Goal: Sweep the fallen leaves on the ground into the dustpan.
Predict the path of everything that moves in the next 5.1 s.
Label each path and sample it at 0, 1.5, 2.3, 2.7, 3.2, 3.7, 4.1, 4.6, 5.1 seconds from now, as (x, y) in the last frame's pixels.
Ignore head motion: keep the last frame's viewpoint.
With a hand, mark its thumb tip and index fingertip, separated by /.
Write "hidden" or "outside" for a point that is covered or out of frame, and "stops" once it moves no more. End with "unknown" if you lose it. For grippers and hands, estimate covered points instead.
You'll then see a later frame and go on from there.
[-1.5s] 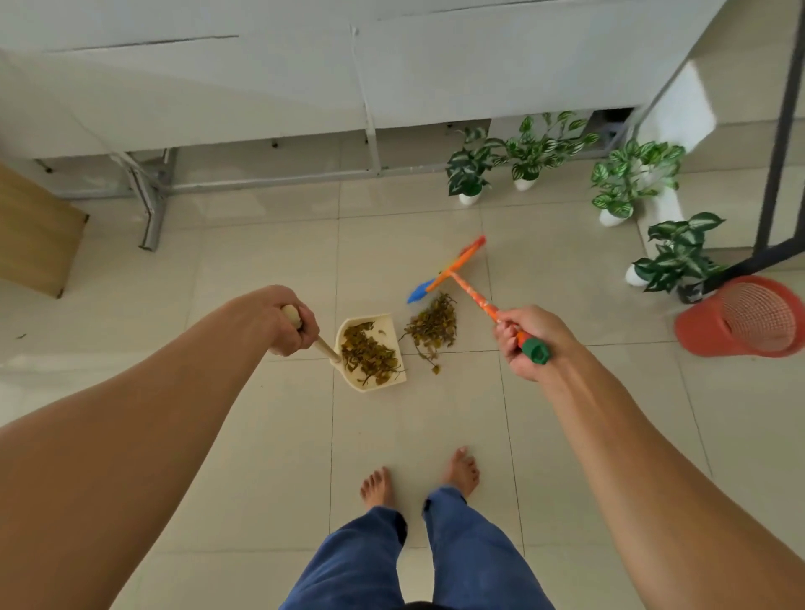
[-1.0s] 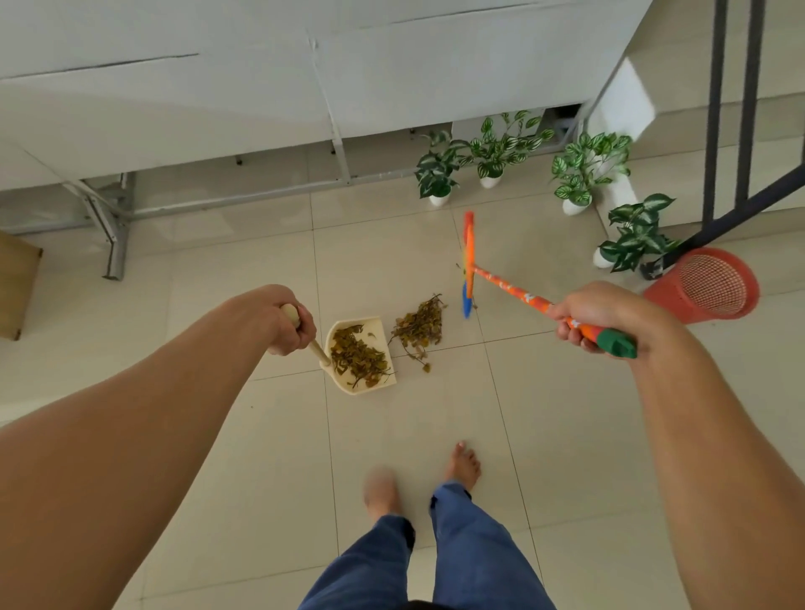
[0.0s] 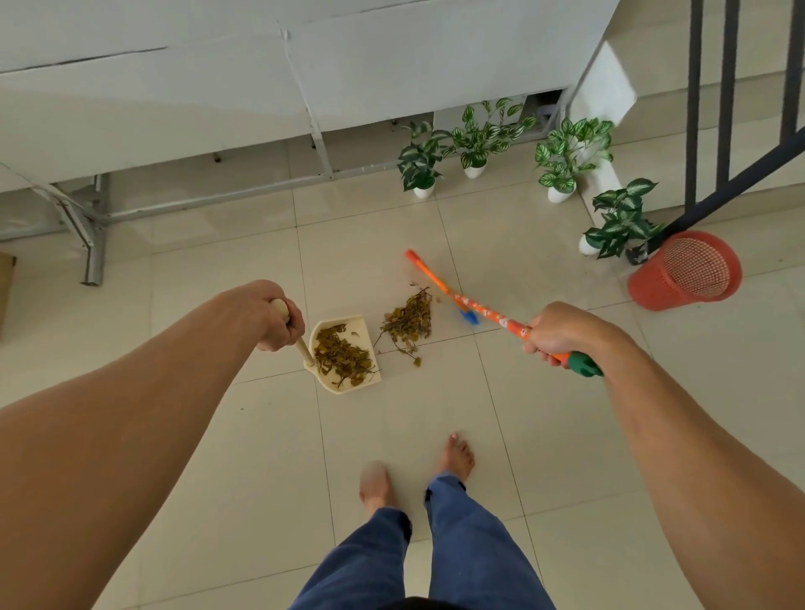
orange broom with multicolored bristles: (485, 313) (418, 377) (369, 393) (373, 392) (389, 364) (395, 407) (439, 434) (412, 419) (335, 441)
cream long-handled dustpan: (337, 355) hidden hidden hidden (299, 386) (283, 418) hidden hidden hidden
pile of dry leaves: (342, 356) (342, 356) (342, 356) (342, 356) (326, 368) (310, 393) hidden hidden hidden
right hand: (526, 349)/(534, 356) (448, 435)/(451, 436) (414, 456)/(413, 445) (417, 466)/(410, 460) (442, 439)/(435, 425) (463, 452)/(465, 450) (478, 477)/(480, 488) (469, 462)/(467, 466) (402, 481)/(399, 474)

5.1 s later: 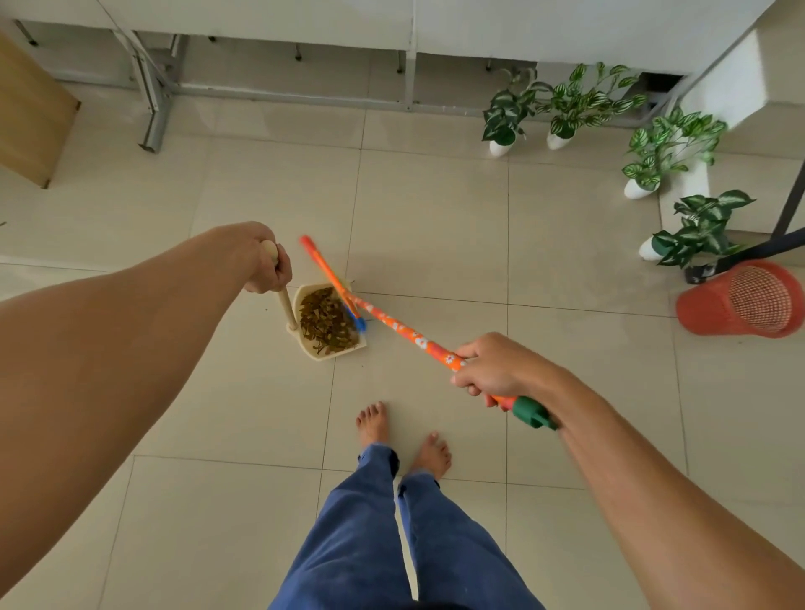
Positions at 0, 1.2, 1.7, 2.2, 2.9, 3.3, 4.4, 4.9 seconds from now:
orange broom with multicolored bristles: (400, 328) (387, 323) (285, 269) (337, 319) (248, 313) (270, 318) (213, 143) (249, 187)
cream long-handled dustpan: hidden hidden hidden (255, 399) (211, 407) (182, 416) (200, 238) (187, 293)
pile of dry leaves: hidden hidden hidden (258, 397) (210, 410) (182, 417) (202, 234) (186, 290)
right hand: (460, 381)/(454, 377) (451, 367)/(444, 366) (323, 296)/(320, 296) (362, 342)/(357, 337) (270, 338)/(265, 336) (289, 339)/(279, 332) (234, 151)/(225, 147) unknown

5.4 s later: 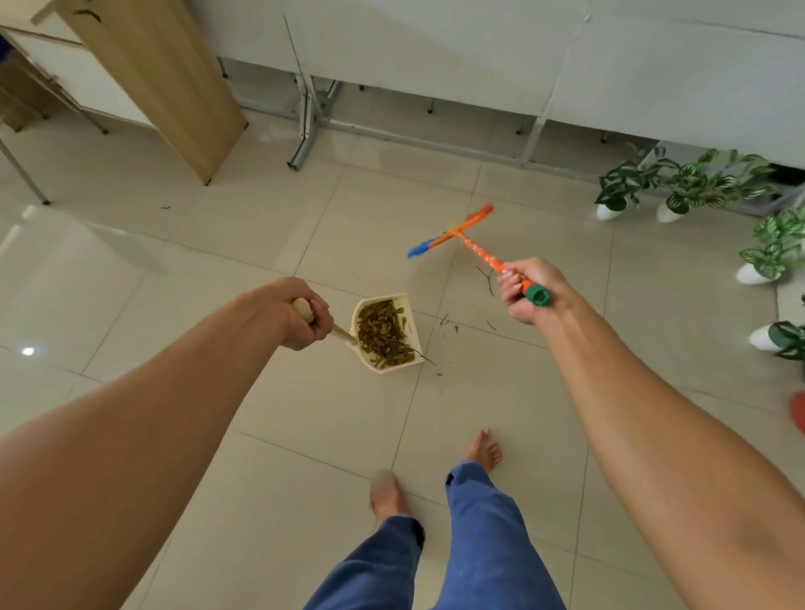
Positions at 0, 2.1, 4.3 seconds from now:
orange broom with multicolored bristles: (483, 254) (490, 405) (425, 398)
cream long-handled dustpan: (380, 333) (415, 390) hidden
pile of dry leaves: (384, 333) (418, 390) hidden
left hand: (324, 316)/(323, 308) (388, 309)/(381, 301) unknown
right hand: (502, 272)/(504, 269) (544, 476)/(534, 462) (458, 459)/(460, 449)

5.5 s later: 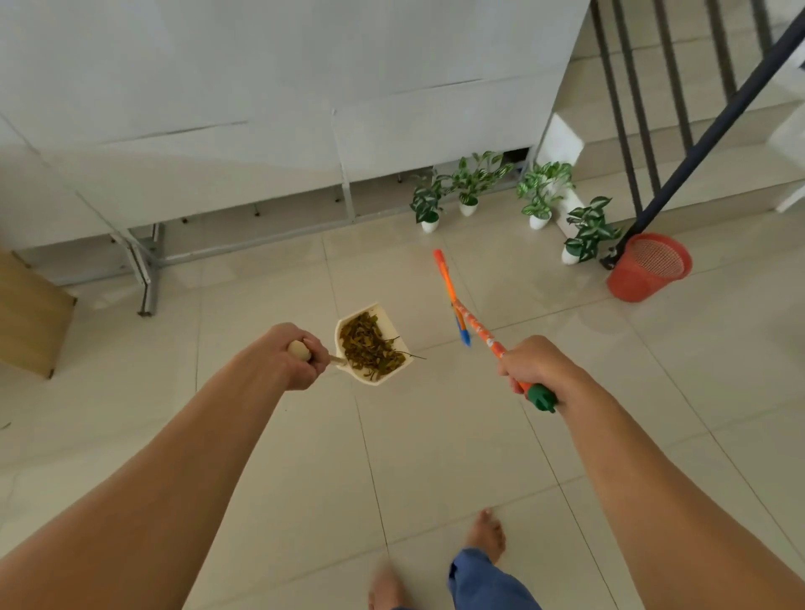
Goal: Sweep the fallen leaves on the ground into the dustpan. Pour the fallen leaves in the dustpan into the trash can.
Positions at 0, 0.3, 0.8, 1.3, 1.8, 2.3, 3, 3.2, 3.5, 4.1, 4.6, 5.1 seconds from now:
orange broom with multicolored bristles: (479, 331) (588, 300) outside outside outside outside outside outside outside outside outside outside
cream long-handled dustpan: (365, 346) (475, 281) (698, 240) outside outside outside outside outside outside outside outside outside
pile of dry leaves: (370, 346) (443, 293) (604, 264) (728, 247) (769, 223) (758, 189) (744, 210) (746, 211) (742, 202) (733, 212) (730, 222) (733, 222)
left hand: (337, 341)/(337, 332) (429, 277)/(422, 266) (638, 212)/(637, 197) (787, 148)/(785, 148) outside outside outside outside outside outside outside outside
right hand: (503, 364)/(505, 378) (612, 336)/(613, 348) outside outside outside outside outside outside outside outside outside outside

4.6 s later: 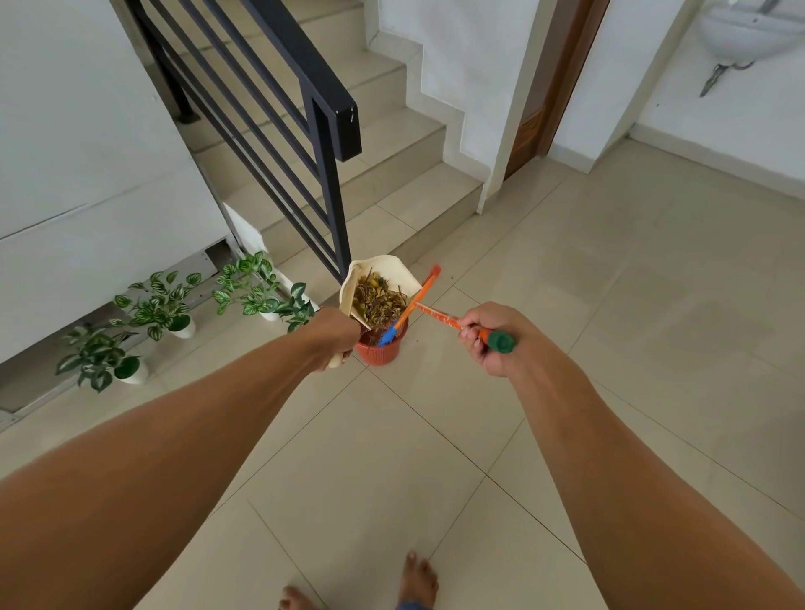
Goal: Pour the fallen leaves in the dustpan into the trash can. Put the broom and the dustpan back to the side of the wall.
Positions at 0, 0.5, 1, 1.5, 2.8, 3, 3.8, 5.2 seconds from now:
orange broom with multicolored bristles: (441, 317) (450, 319) (446, 327) (418, 347) (386, 380) (396, 395) (406, 585) outside
cream long-handled dustpan: (375, 292) (380, 291) (372, 294) (345, 297) (303, 324) (291, 344) (293, 536) outside
pile of dry leaves: (379, 303) (379, 304) (378, 325) (360, 347) (360, 347) (360, 347) hidden hidden
left hand: (344, 335)/(348, 339) (346, 331)/(353, 337) (337, 343)/(343, 349) (305, 353)/(310, 353) (244, 353)/(254, 358) (227, 376)/(234, 381) outside outside
right hand: (460, 328)/(453, 328) (472, 328)/(463, 326) (478, 334)/(473, 335) (451, 356)/(446, 359) (422, 405)/(410, 398) (427, 426)/(416, 413) (433, 599)/(429, 601) outside

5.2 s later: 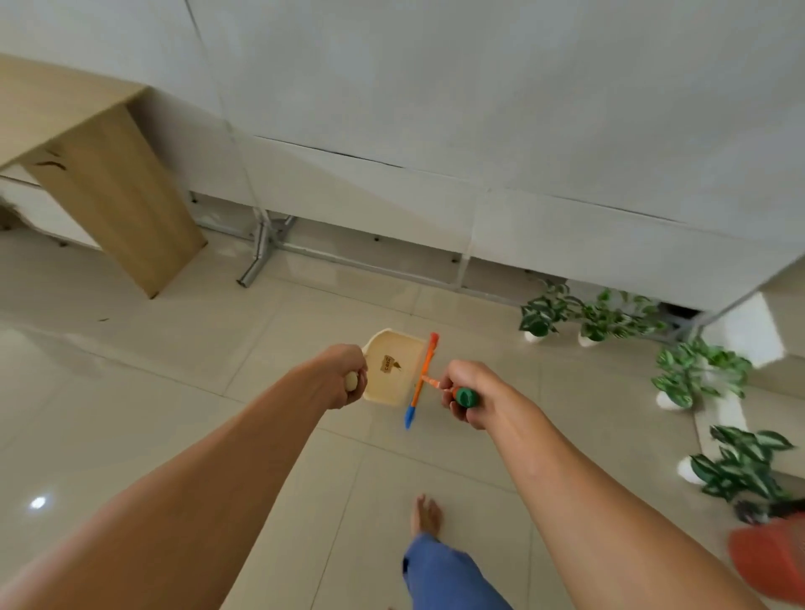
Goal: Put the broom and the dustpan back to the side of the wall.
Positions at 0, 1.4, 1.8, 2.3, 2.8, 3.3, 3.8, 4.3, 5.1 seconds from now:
orange broom with multicolored bristles: (431, 382) (272, 169) (278, 123) (285, 125) (279, 119) (286, 130) (284, 128) (283, 128) (278, 120)
cream long-handled dustpan: (387, 367) (252, 166) (266, 155) (274, 154) (262, 137) (269, 149) stops
left hand: (356, 373)/(365, 372) (241, 157)/(244, 155) (263, 126)/(267, 128) (278, 117)/(276, 118) (276, 98)/(278, 99) (284, 98)/(286, 100) (283, 112)/(283, 106) stops
right hand: (449, 390)/(443, 386) (282, 165)/(276, 162) (281, 110)/(269, 108) (278, 96)/(285, 105) (281, 88)/(288, 93) (291, 92)/(296, 99) (283, 97)/(295, 99) (282, 98)/(291, 99) (280, 86)/(288, 89)

